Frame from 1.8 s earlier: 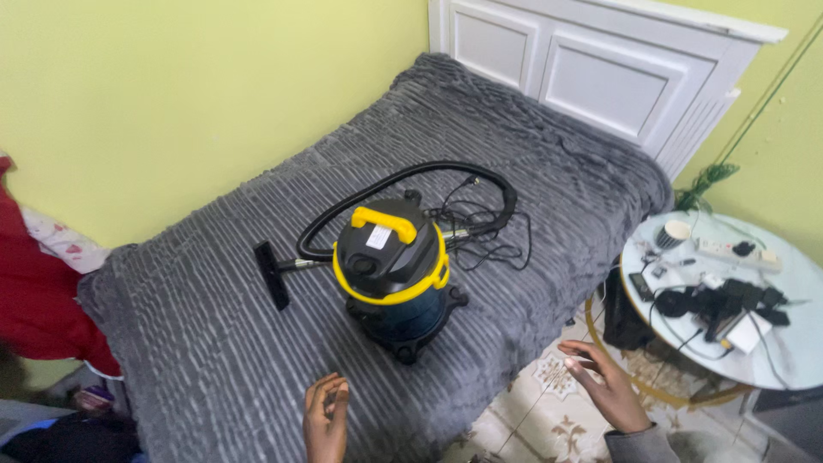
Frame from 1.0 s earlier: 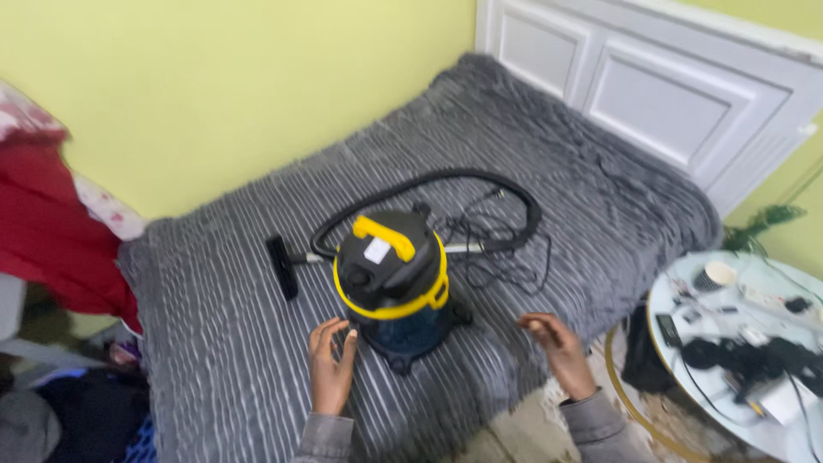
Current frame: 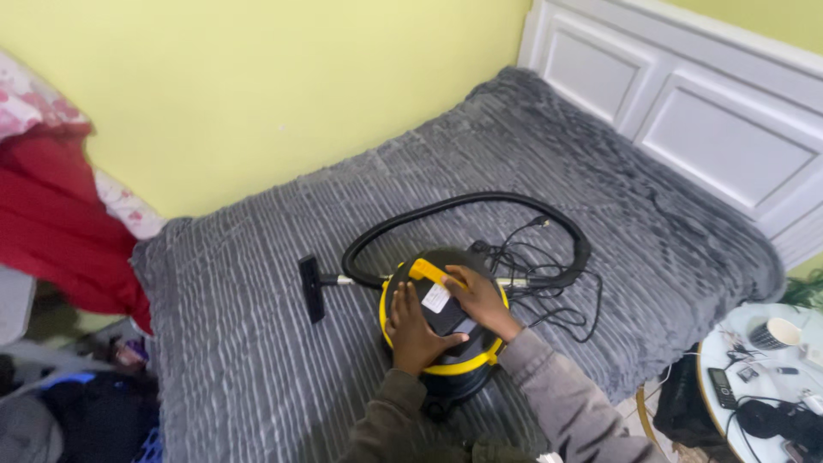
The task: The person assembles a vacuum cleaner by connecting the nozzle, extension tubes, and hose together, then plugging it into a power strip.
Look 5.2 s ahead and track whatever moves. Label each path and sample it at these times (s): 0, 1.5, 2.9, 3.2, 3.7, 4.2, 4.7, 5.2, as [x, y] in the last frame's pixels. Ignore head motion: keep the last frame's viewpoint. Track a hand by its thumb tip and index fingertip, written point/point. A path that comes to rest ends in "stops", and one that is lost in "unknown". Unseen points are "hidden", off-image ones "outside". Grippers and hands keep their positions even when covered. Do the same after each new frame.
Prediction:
yellow and black vacuum canister: [445, 324] [265, 462] outside stops
chrome extension tube: [504, 282] [504, 282] [504, 282] [504, 282] [504, 282] [504, 282] [437, 283] [424, 266]
black floor nozzle: [312, 287] [312, 287] [312, 287] [312, 287] [312, 287] [312, 287] [308, 295] [313, 266]
left hand: [466, 341]/[405, 286] outside [412, 301]/[407, 292] [438, 297]/[433, 290] [413, 359]/[405, 350] [419, 356]/[416, 351] [423, 357]/[419, 350] [473, 303]/[477, 306]
right hand: [446, 279]/[448, 269] outside [539, 308]/[539, 303] [521, 304]/[523, 293] [464, 313]/[449, 295] [511, 294]/[515, 284] [547, 300]/[544, 282] [512, 307]/[515, 296]

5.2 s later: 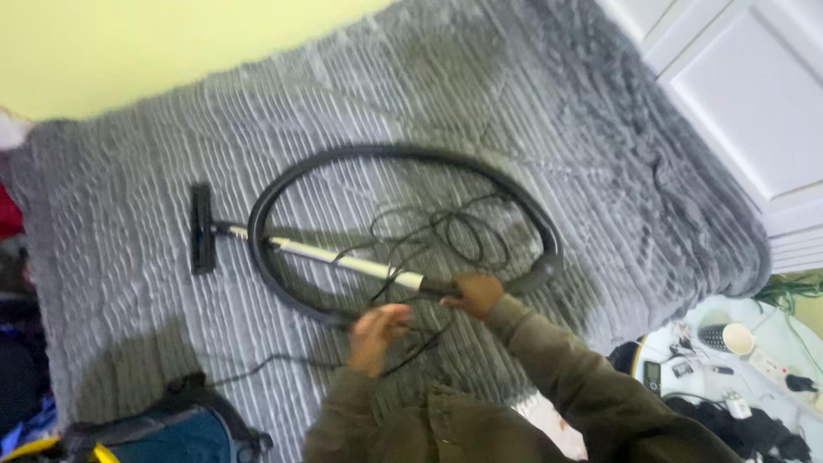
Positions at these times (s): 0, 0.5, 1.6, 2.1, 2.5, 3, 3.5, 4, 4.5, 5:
black flexible vacuum hose: [405, 152] [368, 190] [527, 158] [547, 172] [366, 310] stops
chrome extension tube: [332, 258] [305, 271] [287, 290] [284, 294] [288, 295] [273, 295] [283, 292] [230, 282] [225, 337] [151, 448]
black floor nozzle: [203, 228] [197, 227] [191, 214] [191, 209] [191, 213] [170, 223] [41, 246] outside outside outside
left hand: [390, 310]/[399, 308] [378, 279]/[379, 289] [353, 326]/[355, 332] [347, 325]/[353, 334] [357, 327]/[360, 327] [332, 347]/[344, 349] [237, 313]/[234, 304] [235, 269]/[222, 269] [251, 375]/[232, 354] outside
right hand: [445, 304]/[454, 287] [440, 359]/[450, 351] [597, 229]/[600, 203] [601, 217]/[620, 210] [451, 289]/[446, 274] [309, 328]/[308, 330] [406, 343]/[385, 312] [403, 324]/[399, 291] [293, 338]/[279, 305] [178, 398]/[179, 382]

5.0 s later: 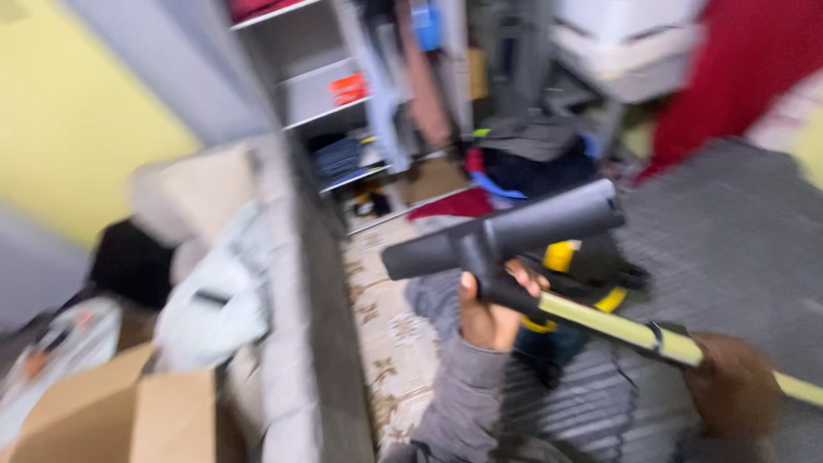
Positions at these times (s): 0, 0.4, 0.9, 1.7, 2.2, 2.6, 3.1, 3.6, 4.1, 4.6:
chrome extension tube: [675, 347] [608, 366] [582, 369] outside outside outside outside outside outside outside
black floor nozzle: [495, 240] [433, 272] [431, 257] [550, 280] [592, 289] [816, 353] outside outside outside outside
left hand: [450, 274]/[508, 263] [383, 277]/[451, 281] [442, 285]/[458, 286] [574, 283]/[574, 290] [634, 264]/[623, 279] [754, 304]/[751, 324] outside outside outside outside
right hand: [679, 347]/[692, 345] [621, 377]/[624, 349] [609, 398]/[616, 368] outside outside outside outside outside outside outside

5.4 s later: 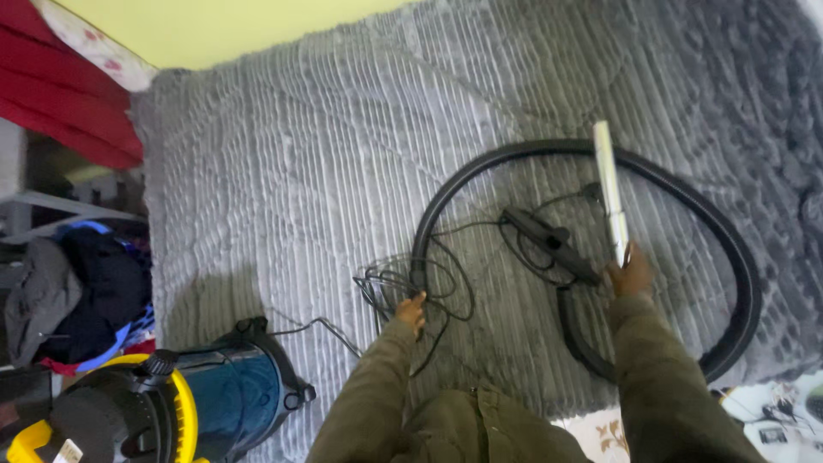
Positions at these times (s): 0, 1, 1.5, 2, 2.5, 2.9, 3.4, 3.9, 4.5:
chrome extension tube: [613, 206] [615, 280] stops
black power cord with plug: [411, 289] [363, 307] [260, 330] [243, 334] [315, 321] [271, 327] [170, 394] [161, 359] [358, 394]
left hand: [432, 275]/[421, 282] [346, 308]/[353, 311] [192, 374]/[204, 392] [195, 359]/[231, 372] [284, 362]/[305, 372] [210, 399]/[238, 407] outside [25, 450]/[98, 437] [334, 381]/[351, 383]
right hand: [602, 255]/[630, 230] [429, 316]/[421, 318] [466, 254]/[451, 265] [500, 276]/[491, 283] [336, 418]/[345, 413] [419, 320]/[411, 316] [352, 366]/[349, 314] [560, 343]/[543, 340] outside

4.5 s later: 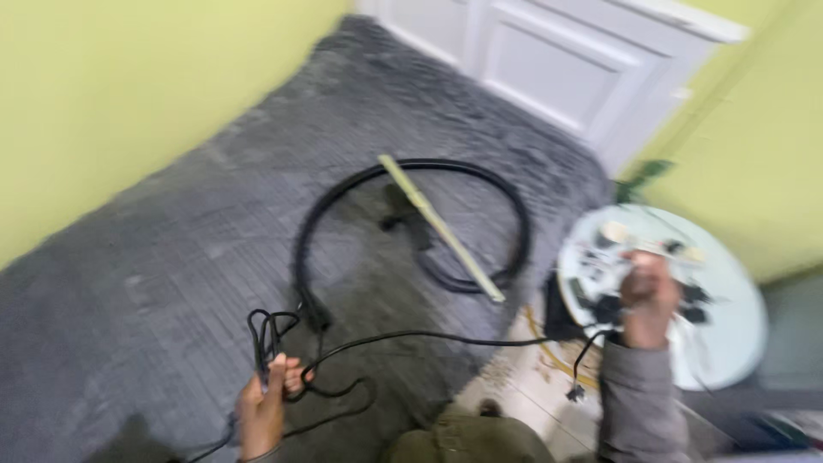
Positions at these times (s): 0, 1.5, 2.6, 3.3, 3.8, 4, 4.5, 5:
black power cord with plug: [302, 360] [750, 440] [608, 315] [648, 354] outside outside outside outside
left hand: [277, 359]/[295, 365] [522, 325]/[509, 317] [606, 278]/[593, 263] [538, 175]/[526, 170] [627, 249]/[620, 247] [687, 324]/[684, 326] outside outside
right hand: [647, 256]/[626, 255] outside [681, 337]/[671, 330] outside outside outside outside outside

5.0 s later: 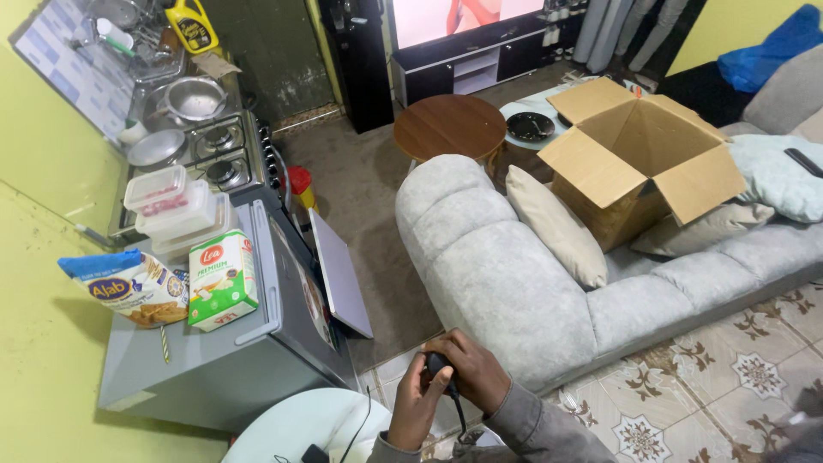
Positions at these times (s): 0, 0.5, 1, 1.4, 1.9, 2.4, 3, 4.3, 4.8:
black power cord with plug: [440, 370] [432, 393] [401, 453] [384, 407] [327, 445] outside outside outside outside
left hand: [445, 370]/[445, 361] [434, 390]/[431, 383] [394, 439]/[378, 424] [347, 447]/[336, 437] [350, 439]/[332, 419] outside outside outside outside
right hand: [438, 368]/[427, 347] [441, 411]/[424, 369] outside/[382, 437] [373, 427]/[376, 398] [355, 440]/[348, 416] outside outside outside outside

